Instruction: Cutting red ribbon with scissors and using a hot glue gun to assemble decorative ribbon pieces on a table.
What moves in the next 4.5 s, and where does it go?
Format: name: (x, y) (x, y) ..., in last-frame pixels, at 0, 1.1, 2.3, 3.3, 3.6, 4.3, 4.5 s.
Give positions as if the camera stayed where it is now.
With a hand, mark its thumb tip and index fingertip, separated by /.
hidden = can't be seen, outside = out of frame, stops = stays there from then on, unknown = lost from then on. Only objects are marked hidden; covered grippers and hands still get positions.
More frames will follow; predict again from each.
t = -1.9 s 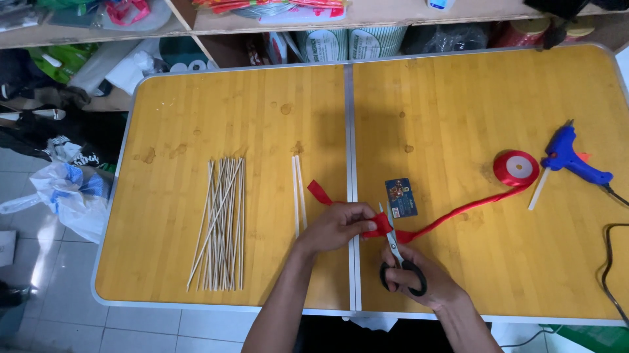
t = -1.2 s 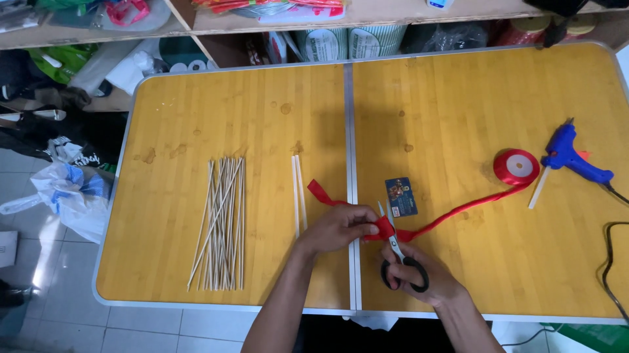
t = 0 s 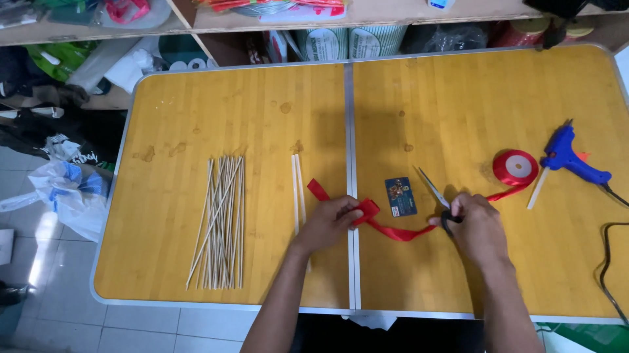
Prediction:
black-handled scissors: (444, 205) (466, 162) (458, 163) stops
stack of red ribbon pieces: (367, 210) (335, 189) (338, 192) (336, 195) (343, 197) (377, 204) (378, 204)
left hand: (360, 213)/(363, 215) (330, 195)/(333, 193) (334, 196)/(336, 196) (332, 201)/(333, 197) (338, 201)/(340, 198) (369, 205)/(366, 205) (368, 204)/(368, 206)
right hand: (434, 224)/(456, 216) (453, 182)/(483, 180) (472, 183)/(476, 187) (569, 229)/(575, 227) (554, 234)/(582, 208) (376, 204)/(377, 205) (378, 203)/(379, 204)

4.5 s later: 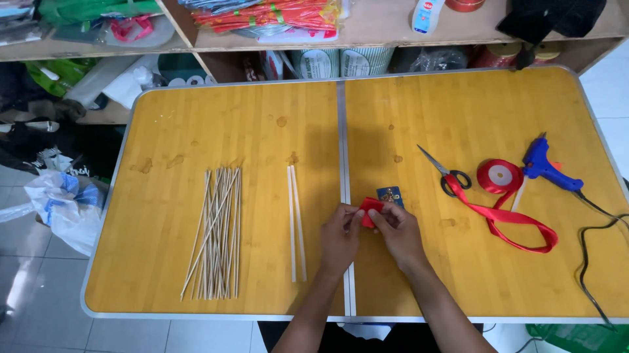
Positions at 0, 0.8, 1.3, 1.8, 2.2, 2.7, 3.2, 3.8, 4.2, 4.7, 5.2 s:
stack of red ribbon pieces: (371, 211) (349, 203) (348, 196) (362, 186) (361, 175) (360, 175) (360, 175) (363, 179) (373, 189) (395, 215) (458, 199)
stack of red ribbon pieces: hidden (398, 177) (399, 175) (398, 179) (399, 177) (396, 176) (421, 172) (416, 175) stops
left hand: (361, 211)/(360, 213) (346, 209)/(345, 208) (346, 202)/(341, 202) (361, 196)/(365, 190) (362, 183)/(367, 177) (361, 186)/(365, 178) (362, 185)/(366, 177) (365, 189)/(367, 181) (373, 194)/(376, 185) (343, 222)/(336, 207) (296, 225)/(282, 214)
right hand: (370, 210)/(371, 211) (395, 180)/(403, 171) (398, 181)/(406, 177) (398, 182)/(402, 179) (396, 184)/(403, 176) (389, 184)/(397, 173) (416, 179)/(426, 161) (425, 179)/(431, 175) (391, 217)/(391, 207) (397, 217)/(403, 215) (468, 196)/(483, 186)

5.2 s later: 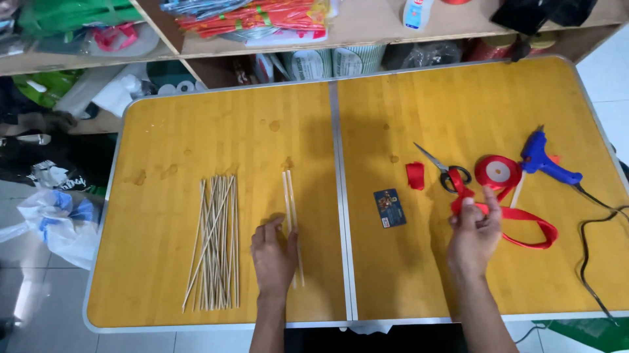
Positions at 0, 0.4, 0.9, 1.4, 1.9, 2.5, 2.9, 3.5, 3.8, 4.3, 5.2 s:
stack of red ribbon pieces: (461, 203) (358, 244) (390, 229) (393, 232) (361, 247) (349, 245) (346, 247) (345, 247) (346, 244) (371, 222) (374, 225)
pair of white glue sticks: (291, 215) (291, 215) (293, 216) (284, 216) (286, 229) stops
left hand: (296, 231)/(282, 220) (296, 227)/(279, 215) (303, 232)/(291, 224) (300, 236)/(284, 228) (357, 242)/(357, 250) (345, 243)/(348, 244) (341, 242)/(345, 241) (340, 242)/(344, 238) (342, 241)/(346, 237) (364, 217)/(364, 215) (370, 221)/(368, 217)
right hand: (471, 200)/(486, 188) (358, 241)/(350, 211) (394, 230)/(396, 209) (395, 232)/(403, 216) (372, 242)/(370, 242) (385, 223)/(405, 209) (396, 230)/(399, 205) (428, 176)/(437, 175) (433, 176)/(440, 174) (378, 223)/(380, 221) (382, 225)/(379, 222)

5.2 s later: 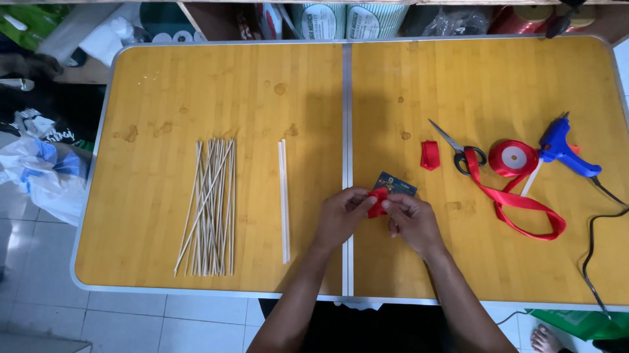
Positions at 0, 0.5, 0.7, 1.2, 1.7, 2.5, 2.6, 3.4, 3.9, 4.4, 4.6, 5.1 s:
blue hot glue gun: (562, 150) (562, 150) (562, 150) (562, 150) (562, 150) (562, 150) (562, 150) (562, 150) (575, 147) outside (551, 197) (513, 199)
dark blue plastic card: (396, 187) (396, 187) (396, 187) (396, 187) (396, 187) (395, 190) (396, 190) (450, 185) stops
stack of red ribbon pieces: (429, 155) (429, 155) (429, 155) (429, 155) (437, 149) (467, 146) stops
left hand: (375, 198)/(372, 193) (377, 204)/(374, 198) (377, 204)/(373, 199) (378, 203)/(376, 198) (377, 203)/(377, 199) (374, 203)/(375, 199) (374, 203)/(375, 199) (377, 203)/(376, 199) (377, 203)/(377, 202) (377, 205)/(378, 201) (377, 206)/(378, 202) (378, 207)/(378, 206)
right hand: (386, 202)/(383, 200) (398, 213)/(398, 206) (470, 176)/(477, 171) (456, 161)/(472, 149) (435, 156)/(441, 145) (398, 208)/(406, 185) (398, 208)/(413, 187) (496, 162)/(501, 161) (583, 168)/(591, 141) outside (554, 229)/(544, 222) (516, 219)/(512, 219)

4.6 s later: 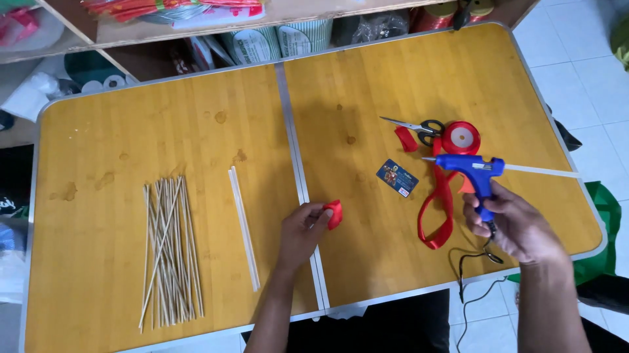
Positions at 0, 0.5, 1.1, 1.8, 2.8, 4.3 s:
blue hot glue gun: (475, 173) (450, 180) (481, 145) (482, 208) (473, 216) (473, 216)
stack of red ribbon pieces: (333, 214) (335, 215) (334, 215) (334, 215) (337, 205) (287, 215)
stack of red ribbon pieces: (406, 138) (406, 138) (406, 138) (406, 138) (406, 138) (383, 148)
left hand: (330, 212)/(331, 208) (330, 213)/(331, 212) (330, 213)/(333, 211) (331, 214)/(332, 210) (332, 201)/(332, 199) (284, 211)/(282, 211)
right hand: (485, 201)/(476, 196) (457, 197)/(455, 198) (480, 157)/(474, 154) (486, 222)/(485, 231) (348, 207)/(344, 202) (373, 158)/(378, 146)

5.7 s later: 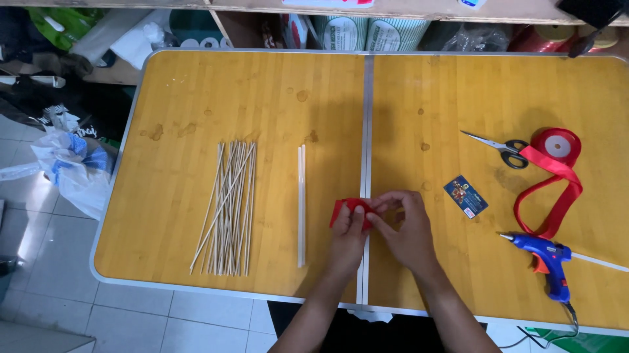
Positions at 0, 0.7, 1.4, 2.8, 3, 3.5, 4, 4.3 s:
stack of red ribbon pieces: (366, 213) (374, 212) (394, 205) (376, 216) (376, 215) (378, 213) (390, 210) (378, 216)
left hand: (358, 207)/(369, 200) (364, 206)/(360, 200) (365, 209)/(358, 201) (372, 211)/(365, 205) (372, 208)/(362, 205) (373, 212)/(364, 202) (367, 209)/(367, 202) (374, 208)/(366, 200)
right hand: (366, 216)/(380, 202) (377, 205)/(381, 205) (395, 199)/(397, 198) (373, 208)/(375, 200) (378, 207)/(379, 205) (372, 208)/(374, 201) (390, 201)/(389, 203) (374, 210)/(376, 206)

